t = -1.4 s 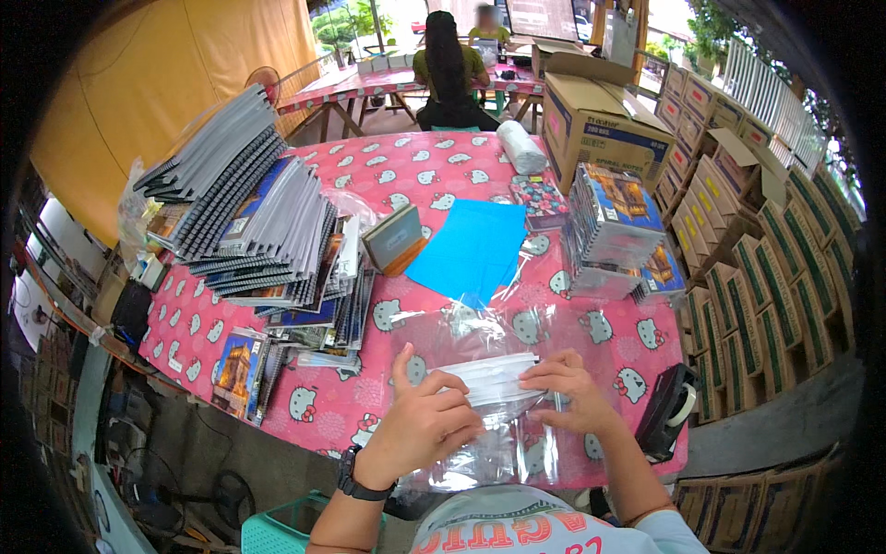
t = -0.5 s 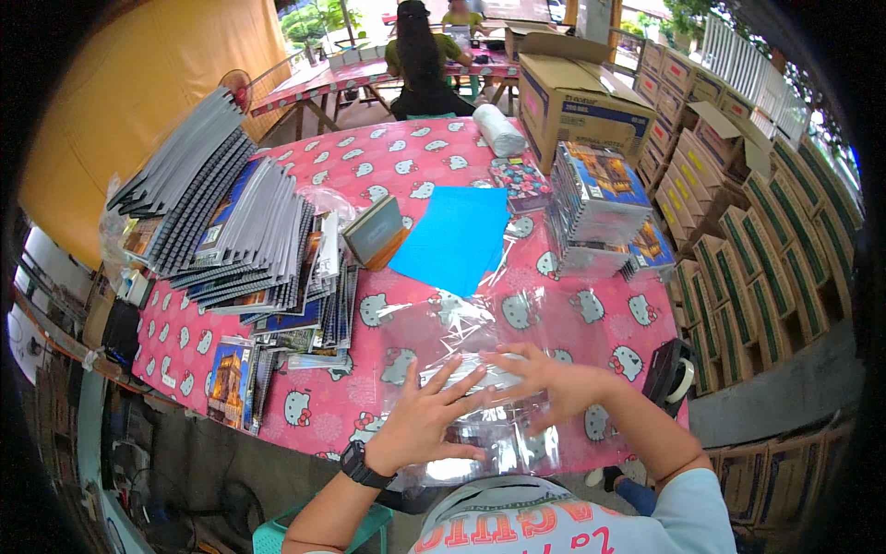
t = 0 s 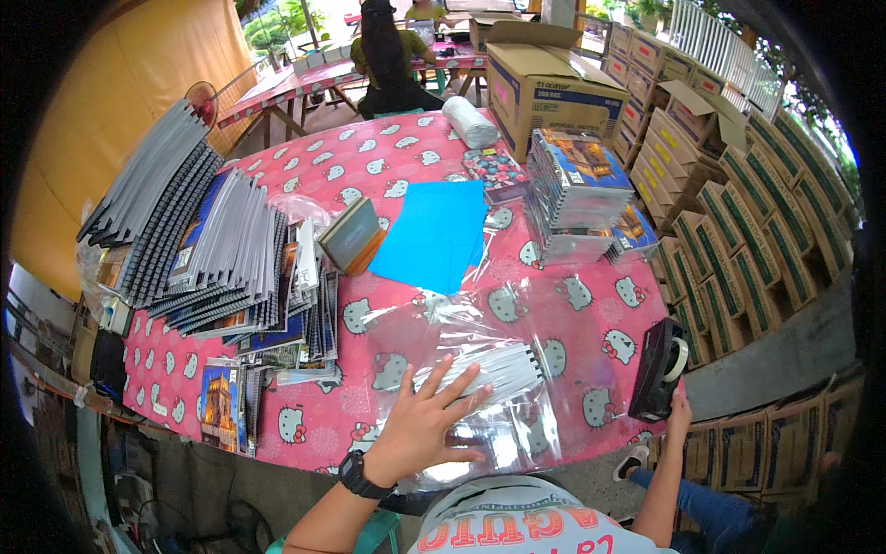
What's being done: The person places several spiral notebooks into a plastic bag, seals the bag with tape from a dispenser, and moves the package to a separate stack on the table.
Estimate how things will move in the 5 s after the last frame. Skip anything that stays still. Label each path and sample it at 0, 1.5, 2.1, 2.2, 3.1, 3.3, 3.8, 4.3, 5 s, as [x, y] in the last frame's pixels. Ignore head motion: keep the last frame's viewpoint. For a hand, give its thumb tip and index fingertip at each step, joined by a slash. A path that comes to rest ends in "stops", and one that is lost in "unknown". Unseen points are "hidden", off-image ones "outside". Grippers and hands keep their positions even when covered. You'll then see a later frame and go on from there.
plastic-wrapped bundle of spiral notebooks: [487, 379] [475, 380] [479, 382] [478, 386] [473, 381] [474, 382] [466, 376] [442, 357] [452, 379]
left hand: [478, 455]/[490, 390] [448, 411]/[449, 382] [488, 375]/[461, 338] [487, 373]/[461, 337] [473, 398]/[469, 377] [466, 398]/[464, 385] [471, 375]/[462, 359] [452, 378]/[444, 373] [461, 428]/[416, 401]
right hand: [674, 391]/[669, 401] [514, 383]/[526, 366] [501, 422]/[498, 410] [498, 420]/[496, 403] [503, 396]/[483, 355] [499, 391]/[488, 369] [498, 372]/[496, 362] [476, 367]/[479, 361] [646, 374]/[652, 370]

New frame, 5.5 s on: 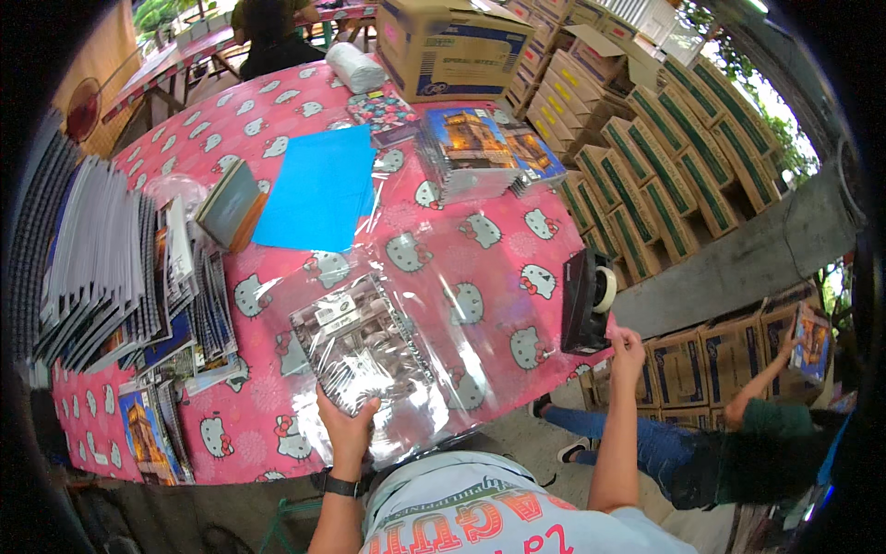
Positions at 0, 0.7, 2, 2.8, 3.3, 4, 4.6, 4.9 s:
plastic-wrapped bundle of spiral notebooks: [357, 346] [362, 341] [543, 141] [534, 159] hidden hidden hidden hidden
stack of spiral notebooks with picture covers: [152, 434] [152, 434] [152, 434] [153, 417] [161, 427] [140, 444] [155, 462] [173, 470]
left hand: [380, 400]/[324, 376] [383, 391]/[334, 368] [316, 402]/[286, 384] [141, 426]/[129, 430] [145, 423]/[148, 424] [160, 472]/[139, 458] [178, 479]/[160, 470] [183, 493]/[162, 491]
right hand: [614, 334]/[612, 338] [392, 372]/[394, 348] [566, 164]/[565, 166] [202, 406]/[206, 406] [165, 420]/[171, 417] [155, 445]/[137, 399] [178, 463]/[147, 414] [198, 441]/[181, 415]

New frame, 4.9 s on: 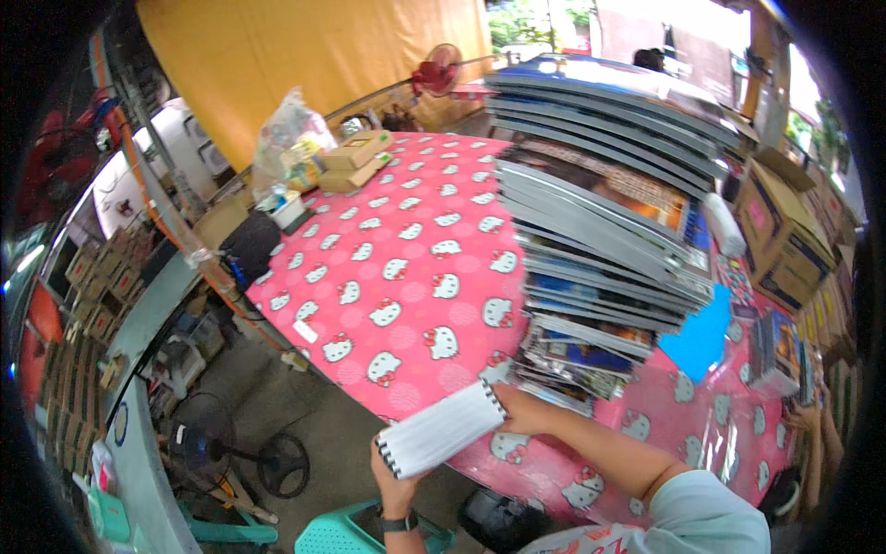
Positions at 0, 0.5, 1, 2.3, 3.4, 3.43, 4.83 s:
stack of spiral notebooks with picture covers: [440, 431] [613, 480] [698, 490] [719, 467] [704, 454] [703, 457] [710, 459]
clear plastic wrapping sheet: [699, 436] [699, 436] [699, 436] [687, 463] [680, 465] [680, 465] [656, 456]
left hand: [431, 454]/[402, 433] [557, 508]/[525, 436] [658, 502]/[665, 462] [715, 404]/[708, 373] [682, 466]/[667, 430] [680, 466]/[667, 430] [611, 435]/[608, 421]
right hand: [485, 429]/[479, 396] [647, 477]/[633, 449] [677, 511]/[695, 475] [701, 472]/[698, 458] [702, 468]/[703, 458] [701, 468]/[703, 456] [689, 475]/[708, 445]

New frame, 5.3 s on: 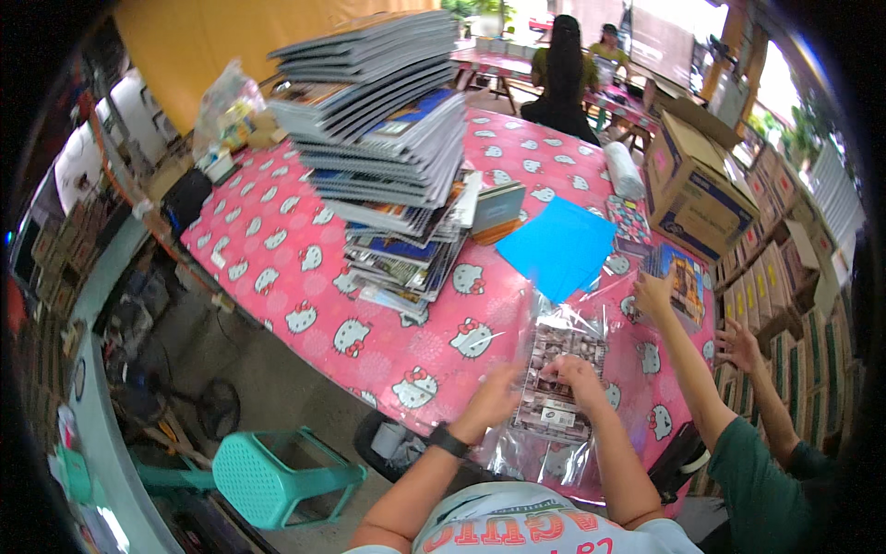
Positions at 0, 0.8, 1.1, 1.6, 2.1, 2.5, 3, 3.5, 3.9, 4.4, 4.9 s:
stack of spiral notebooks with picture covers: [559, 381] [561, 352] [566, 364] [558, 377] [562, 383] [558, 388] [557, 382] [558, 381] [555, 384] [554, 379] hidden
clear plastic wrapping sheet: [548, 388] [538, 346] [541, 355] [556, 382] [560, 386] [558, 388] [557, 386] [556, 386] [554, 390] [549, 386] hidden
left hand: [519, 396]/[527, 361] [533, 357]/[526, 325] [564, 351]/[552, 324] [481, 373]/[470, 343] [532, 383]/[542, 358] [536, 390]/[548, 357] [550, 396]/[562, 363] [533, 385]/[538, 347] [538, 392]/[551, 366] [555, 397]/[567, 362] unknown
right hand: [548, 373]/[548, 374] [569, 361]/[568, 359] [576, 355]/[572, 352] [572, 363]/[569, 365] [567, 398]/[555, 388] [545, 417]/[564, 360] [542, 411]/[578, 345] [567, 422]/[577, 374] [532, 415]/[558, 359] [595, 455]/[634, 423] [677, 488]/[693, 486]

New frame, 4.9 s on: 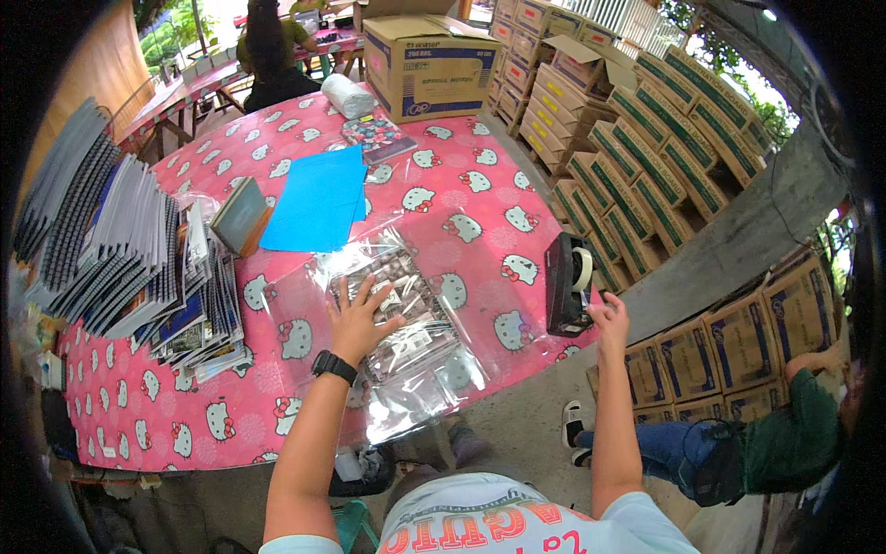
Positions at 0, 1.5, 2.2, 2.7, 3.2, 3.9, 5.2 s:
stack of spiral notebooks with picture covers: hidden [391, 294] [387, 306] [388, 312] [388, 309] [384, 301] [381, 310]
clear plastic wrapping sheet: hidden [388, 282] [385, 299] [387, 308] [387, 304] [384, 301] [381, 310]
right hand: [592, 308]/[606, 295] [428, 315]/[429, 255] [418, 331]/[415, 261] [414, 331]/[413, 275] [451, 324]/[449, 262] [467, 313]/[442, 281] [458, 351]/[395, 321]

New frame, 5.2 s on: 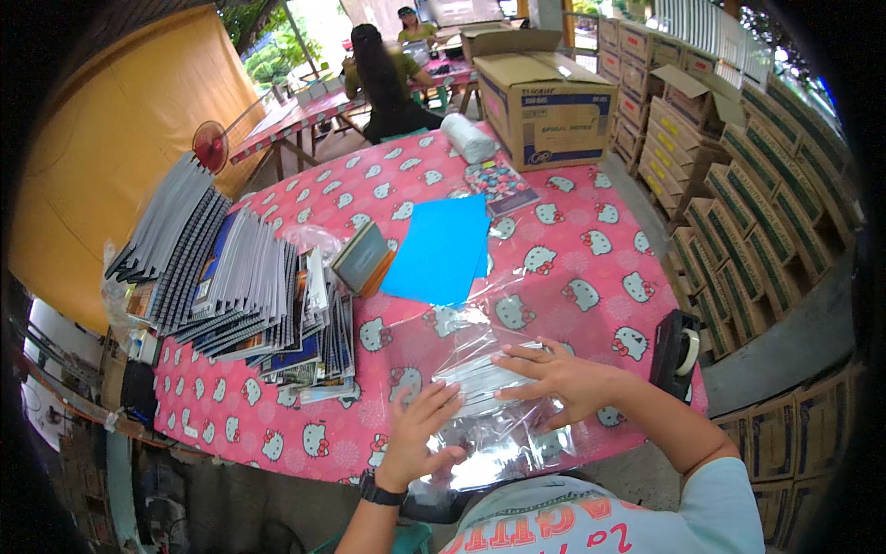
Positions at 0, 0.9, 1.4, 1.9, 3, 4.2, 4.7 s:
stack of spiral notebooks with picture covers: [487, 384] [496, 361] [504, 369] [499, 378] [488, 382] [494, 376] [486, 358]
clear plastic wrapping sheet: [487, 384] [496, 361] [504, 369] [499, 378] [488, 382] [494, 375] [486, 353]
left hand: [474, 454]/[466, 393] [488, 432]/[491, 369] [488, 447]/[495, 380] [485, 447]/[500, 384] [423, 403]/[424, 374] [469, 407]/[450, 363] [472, 407]/[452, 374]
right hand: [552, 429]/[498, 398] [628, 311]/[626, 301] [687, 389]/[684, 396] [602, 402]/[602, 408] [541, 396]/[534, 386] [542, 386]/[535, 348] [530, 388]/[526, 345]

